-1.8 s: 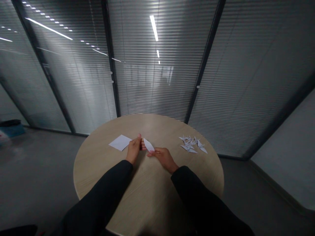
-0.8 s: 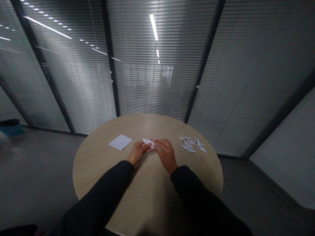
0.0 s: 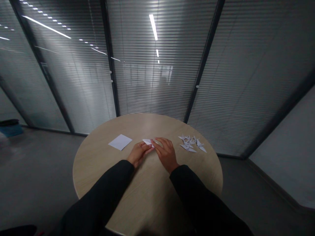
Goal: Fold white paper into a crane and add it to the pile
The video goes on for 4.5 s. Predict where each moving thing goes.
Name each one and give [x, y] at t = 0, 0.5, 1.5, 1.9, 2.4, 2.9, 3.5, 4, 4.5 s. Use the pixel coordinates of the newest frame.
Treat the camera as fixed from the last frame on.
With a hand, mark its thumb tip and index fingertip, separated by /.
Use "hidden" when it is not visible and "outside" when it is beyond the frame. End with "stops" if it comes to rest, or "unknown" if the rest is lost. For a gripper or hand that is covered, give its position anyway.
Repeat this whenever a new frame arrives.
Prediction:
partly folded white paper crane: [149, 142] [152, 145] [153, 146] [153, 143] [153, 141] [155, 142] [155, 144] [155, 147] [154, 149]
left hand: [153, 145]/[154, 141] [154, 147]/[154, 142] [152, 145]/[151, 146] [154, 147]/[151, 144] [154, 148]/[153, 146] [152, 146]/[152, 145] [152, 147]/[151, 140] [154, 147]/[152, 140] [156, 148]/[154, 148]
right hand: [155, 146]/[150, 141] [156, 144]/[155, 143] [154, 146]/[156, 145] [154, 146]/[155, 145] [155, 145]/[155, 144] [156, 144]/[157, 144] [155, 145]/[155, 145] [154, 145]/[156, 147] [156, 144]/[157, 144]

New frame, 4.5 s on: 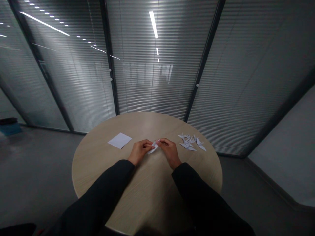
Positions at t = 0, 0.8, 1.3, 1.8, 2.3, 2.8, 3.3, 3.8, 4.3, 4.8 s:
left hand: [156, 147]/[154, 146] [156, 145]/[155, 147] [155, 145]/[155, 145] [157, 145]/[156, 145] [159, 149]/[156, 148] [158, 148]/[156, 149] [158, 148]/[157, 151] stops

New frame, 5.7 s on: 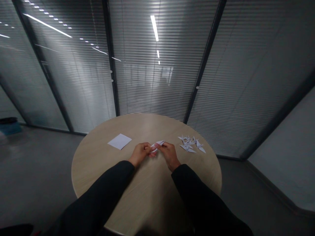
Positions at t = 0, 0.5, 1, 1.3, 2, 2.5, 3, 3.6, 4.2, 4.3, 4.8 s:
partly folded white paper crane: [157, 145] [155, 145] [153, 146] [153, 151] [148, 149] [148, 150] [149, 152] [153, 151] [154, 149] stops
left hand: [158, 148]/[154, 151] [157, 148]/[152, 151] [157, 149]/[153, 151] [158, 149]/[157, 154] [151, 144]/[151, 147] [151, 147]/[150, 149] [153, 149]/[152, 148] [153, 147]/[150, 147] [156, 149]/[153, 145] [156, 147]/[152, 144] [155, 145]/[149, 142]
right hand: [155, 144]/[155, 145] [157, 143]/[158, 147] [157, 142]/[156, 146] [157, 143]/[157, 145] [151, 151]/[147, 150] [150, 153]/[148, 151] [150, 154]/[150, 153] [153, 146]/[154, 146] stops

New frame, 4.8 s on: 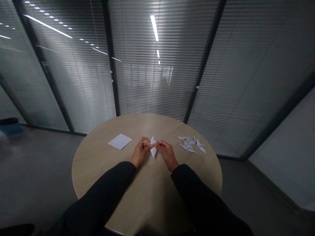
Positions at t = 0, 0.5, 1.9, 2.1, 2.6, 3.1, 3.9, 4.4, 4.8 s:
left hand: [155, 145]/[149, 142] [155, 145]/[149, 143] [152, 141]/[152, 143] [151, 141]/[150, 142] [149, 141]/[147, 137] [154, 146]/[157, 141] [153, 144]/[156, 143] [153, 146]/[155, 145] [153, 145]/[152, 139]
right hand: [155, 144]/[155, 146] [155, 144]/[159, 143] [152, 147]/[150, 150] [150, 148]/[149, 151] [149, 151]/[148, 152] [154, 146]/[153, 147] [155, 145]/[155, 140] [154, 145]/[154, 144] [155, 144]/[154, 143]

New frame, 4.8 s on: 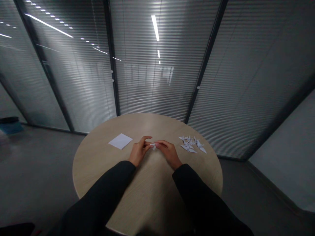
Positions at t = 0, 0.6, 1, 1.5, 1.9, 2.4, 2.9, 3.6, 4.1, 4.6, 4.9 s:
left hand: [154, 145]/[153, 139] [155, 146]/[155, 149] [155, 146]/[154, 151] [155, 146]/[154, 147] [151, 146]/[155, 148] [154, 147]/[156, 151] [156, 149]/[157, 143] [151, 142]/[153, 144] [152, 142]/[153, 145] stops

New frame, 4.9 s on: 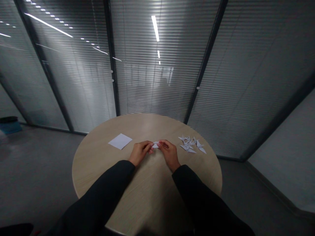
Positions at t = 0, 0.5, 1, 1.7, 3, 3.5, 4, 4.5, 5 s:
left hand: [154, 144]/[155, 147] [155, 144]/[152, 148] [157, 148]/[157, 143] [153, 144]/[152, 142] [156, 146]/[152, 140] [154, 145]/[152, 141] [154, 144]/[152, 144] [155, 145]/[154, 146] [156, 149]/[155, 149]

